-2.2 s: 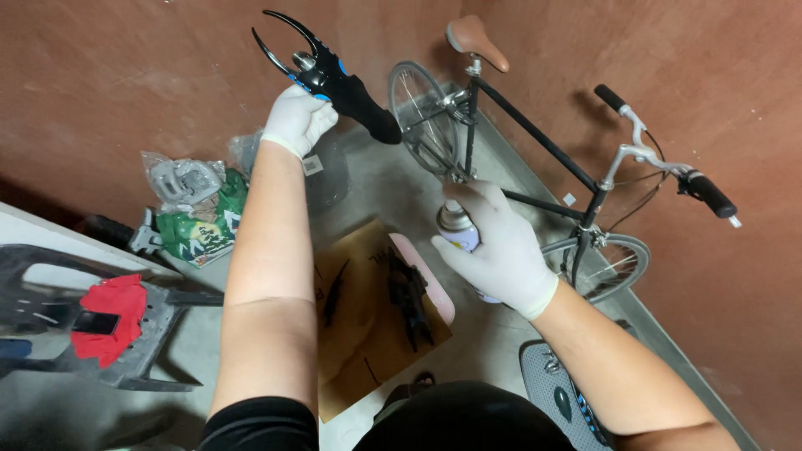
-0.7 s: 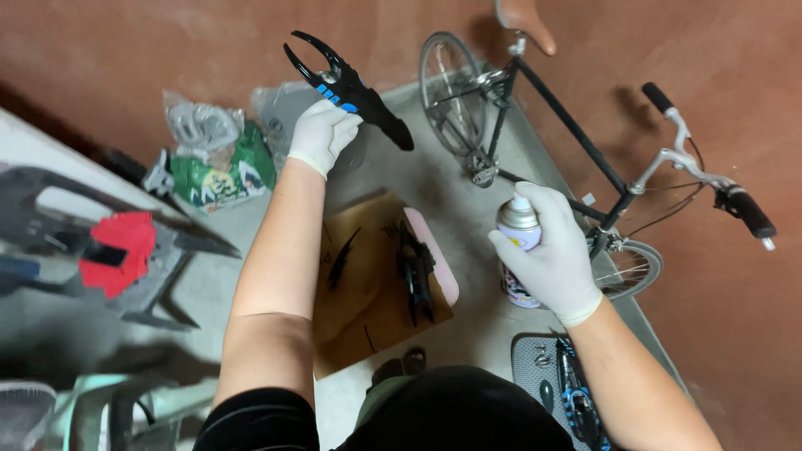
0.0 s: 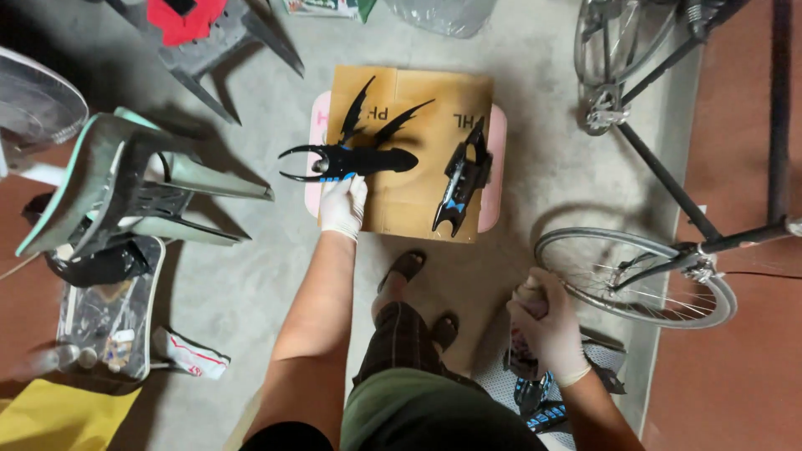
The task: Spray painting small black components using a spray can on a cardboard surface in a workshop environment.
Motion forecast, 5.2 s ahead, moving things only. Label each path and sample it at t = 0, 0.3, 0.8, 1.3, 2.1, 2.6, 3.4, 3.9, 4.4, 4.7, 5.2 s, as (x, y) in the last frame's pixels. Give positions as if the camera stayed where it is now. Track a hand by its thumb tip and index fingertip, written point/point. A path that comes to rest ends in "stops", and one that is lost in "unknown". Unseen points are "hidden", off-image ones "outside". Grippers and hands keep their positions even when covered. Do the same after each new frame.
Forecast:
black two-pronged plastic part with blue markings: (356, 160) (369, 175) (376, 171) (374, 173) (375, 175) (377, 178) (375, 187) (374, 190) (374, 191) (364, 182) (364, 182)
spray paint can: (528, 332) (513, 343) (495, 338) (490, 329) (471, 305) (466, 303) (438, 126) stops
left hand: (351, 176)/(345, 169) (367, 192)/(363, 187) (376, 187)/(368, 182) (375, 189)/(363, 183) (375, 190)/(366, 184) (382, 191)/(369, 188) (378, 202)/(366, 193) (377, 203)/(365, 197) (377, 203)/(364, 196) (377, 193)/(367, 188) (373, 194)/(364, 189)
right hand: (517, 304)/(529, 286) (497, 324)/(513, 293) (480, 316)/(494, 291) (474, 307)/(483, 284) (455, 287)/(469, 258) (451, 285)/(463, 257) (432, 129)/(453, 95) (430, 134)/(454, 96) (378, 189)/(369, 155) (371, 193)/(356, 155) (370, 192)/(353, 154)

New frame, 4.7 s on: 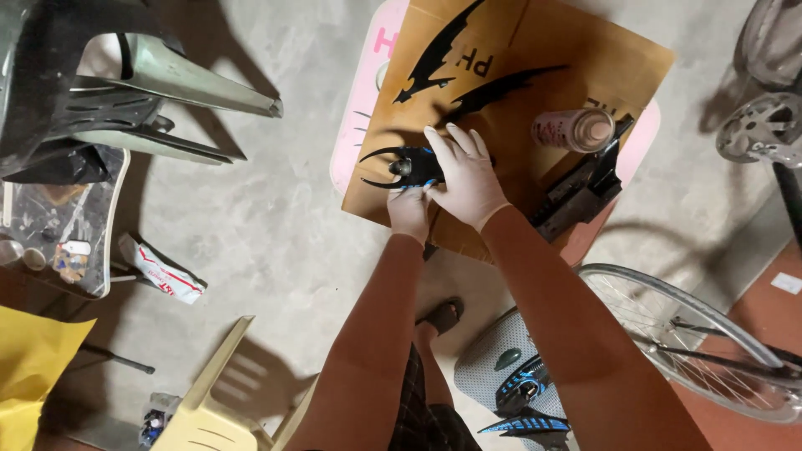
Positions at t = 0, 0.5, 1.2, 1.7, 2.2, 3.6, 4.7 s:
black two-pronged plastic part with blue markings: (424, 165) (423, 165) (420, 156) (421, 161) (420, 161) (450, 170) (456, 176)
left hand: (434, 180)/(422, 169) (429, 181)/(418, 172) (392, 237)/(383, 220) (368, 245)/(367, 229) (333, 185)/(356, 168) (327, 180)/(365, 164) (327, 184)/(364, 170)
right hand: (430, 187)/(427, 129) (429, 184)/(422, 125) (424, 181)/(418, 125) (426, 183)/(422, 132) (427, 183)/(424, 134) (456, 321)/(479, 292) (470, 329)/(489, 303)

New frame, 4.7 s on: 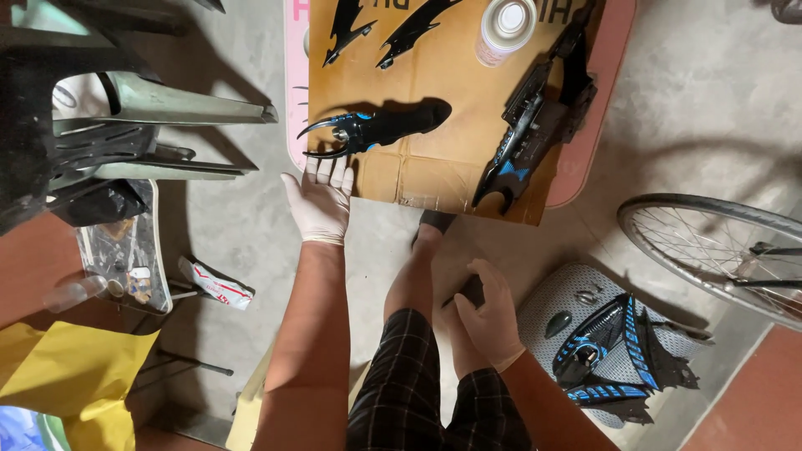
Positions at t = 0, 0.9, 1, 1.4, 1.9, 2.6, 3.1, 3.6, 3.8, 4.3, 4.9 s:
spray paint can: (504, 31) (504, 31) (504, 31) (504, 31) (504, 31) (504, 31) (504, 31) (504, 31) (504, 31) (531, 87) outside
left hand: (280, 170)/(315, 149) (286, 182)/(321, 160) (288, 183)/(323, 161) (292, 184)/(323, 169) (282, 174)/(321, 158) (269, 139)/(315, 128) (259, 149)/(296, 130) (347, 303)/(350, 302) (338, 381)/(358, 367) (350, 341)/(352, 331) (370, 322)/(368, 307)
right hand: (460, 293)/(474, 263) (468, 293)/(484, 260) (468, 293)/(485, 260) (471, 295)/(486, 261) (468, 293)/(484, 260) (472, 291)/(485, 260) (472, 291)/(485, 260) (487, 137)/(559, 89) (479, 47)/outside (576, 58)/(614, 39) outside

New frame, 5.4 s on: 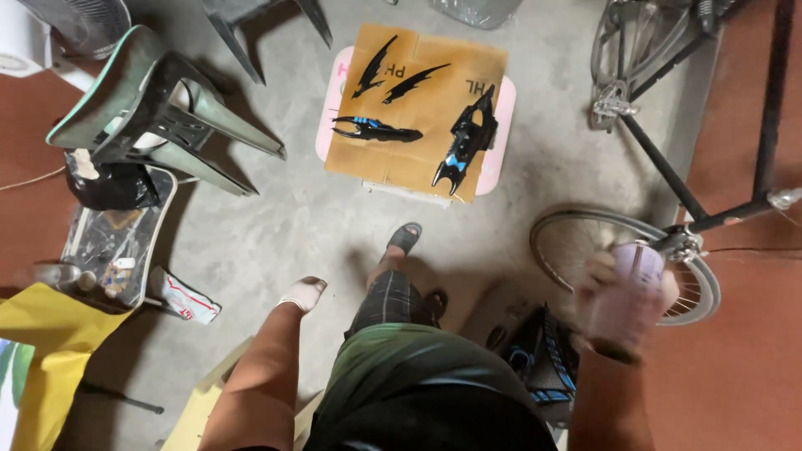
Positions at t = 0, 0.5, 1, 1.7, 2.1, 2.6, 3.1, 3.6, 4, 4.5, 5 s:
spray paint can: (623, 298) (589, 255) (570, 265) (527, 259) (534, 267) (631, 259) (551, 250) (510, 190) (510, 179) (511, 159) (510, 166)
left hand: (325, 278)/(321, 279) (334, 285)/(327, 286) (345, 273)/(339, 273) (481, 283)/(496, 228) (503, 289)/(520, 252) (404, 235)/(406, 226) (297, 293)/(294, 304) (321, 265)/(318, 262) (284, 286)/(279, 289) (285, 288)/(283, 287) (274, 292)/(272, 291)
right hand: (649, 262)/(633, 239) (613, 232)/(644, 219) (604, 233)/(593, 202) (555, 252)/(610, 182) (544, 261)/(612, 217) (700, 249)/(726, 205) (563, 225)/(597, 192) (509, 168)/(539, 140) (508, 159)/(533, 132) (510, 136)/(527, 110) (510, 141)/(534, 117)

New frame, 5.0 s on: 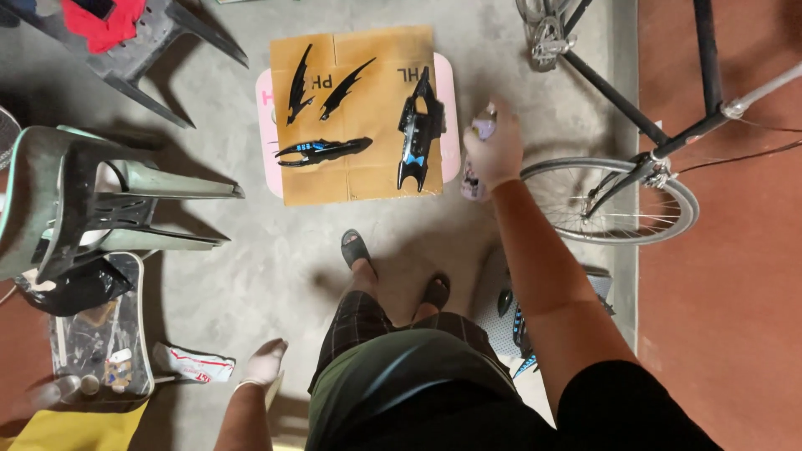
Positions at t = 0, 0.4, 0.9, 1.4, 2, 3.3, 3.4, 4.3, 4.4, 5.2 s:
spray paint can: (477, 157) (462, 216) (461, 208) (456, 214) (454, 216) (434, 231) (439, 206) (434, 232) (438, 201) (435, 201)
left hand: (285, 342)/(282, 339) (291, 330)/(288, 328) (282, 341)/(278, 337) (295, 326)/(290, 323) (292, 339)/(285, 337) (298, 333)/(293, 329) (296, 334)/(292, 330) stops
right hand: (470, 134)/(486, 102) (453, 191)/(458, 169) (451, 190)/(457, 162) (440, 200)/(451, 174) (437, 199)/(446, 176) (413, 218)/(419, 188) (420, 191)/(429, 162) (411, 221)/(414, 191) (417, 189)/(424, 158) (420, 185)/(418, 154)

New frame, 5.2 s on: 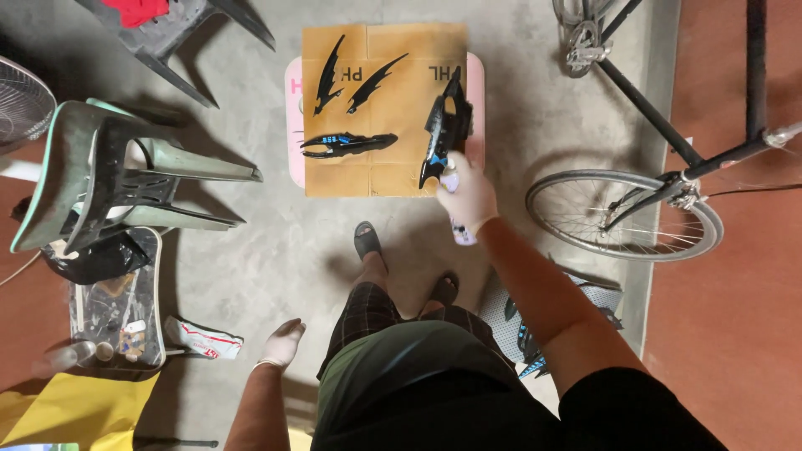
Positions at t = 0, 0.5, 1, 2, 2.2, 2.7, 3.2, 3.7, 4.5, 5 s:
spray paint can: (457, 204) (459, 179) (487, 169) (531, 122) (535, 100) (502, 168) (539, 67) (534, 166) (505, 156) (506, 211)
left hand: (302, 325)/(300, 320) (300, 330)/(298, 325) (304, 318)/(300, 314) (318, 301)/(313, 298) (330, 280)/(323, 280) (389, 326)/(380, 326) (406, 316)/(396, 314) (394, 302)/(384, 302) (406, 319)/(396, 322) (402, 319)/(393, 320)
right hand: (444, 187)/(445, 156) (448, 161)/(449, 128) (473, 152)/(491, 115) (522, 95)/(546, 54) (522, 77)/(548, 36) (479, 164)/(467, 134) (527, 53)/(531, 10) (521, 168)/(511, 139) (481, 157)/(468, 126) (499, 228)/(482, 199)

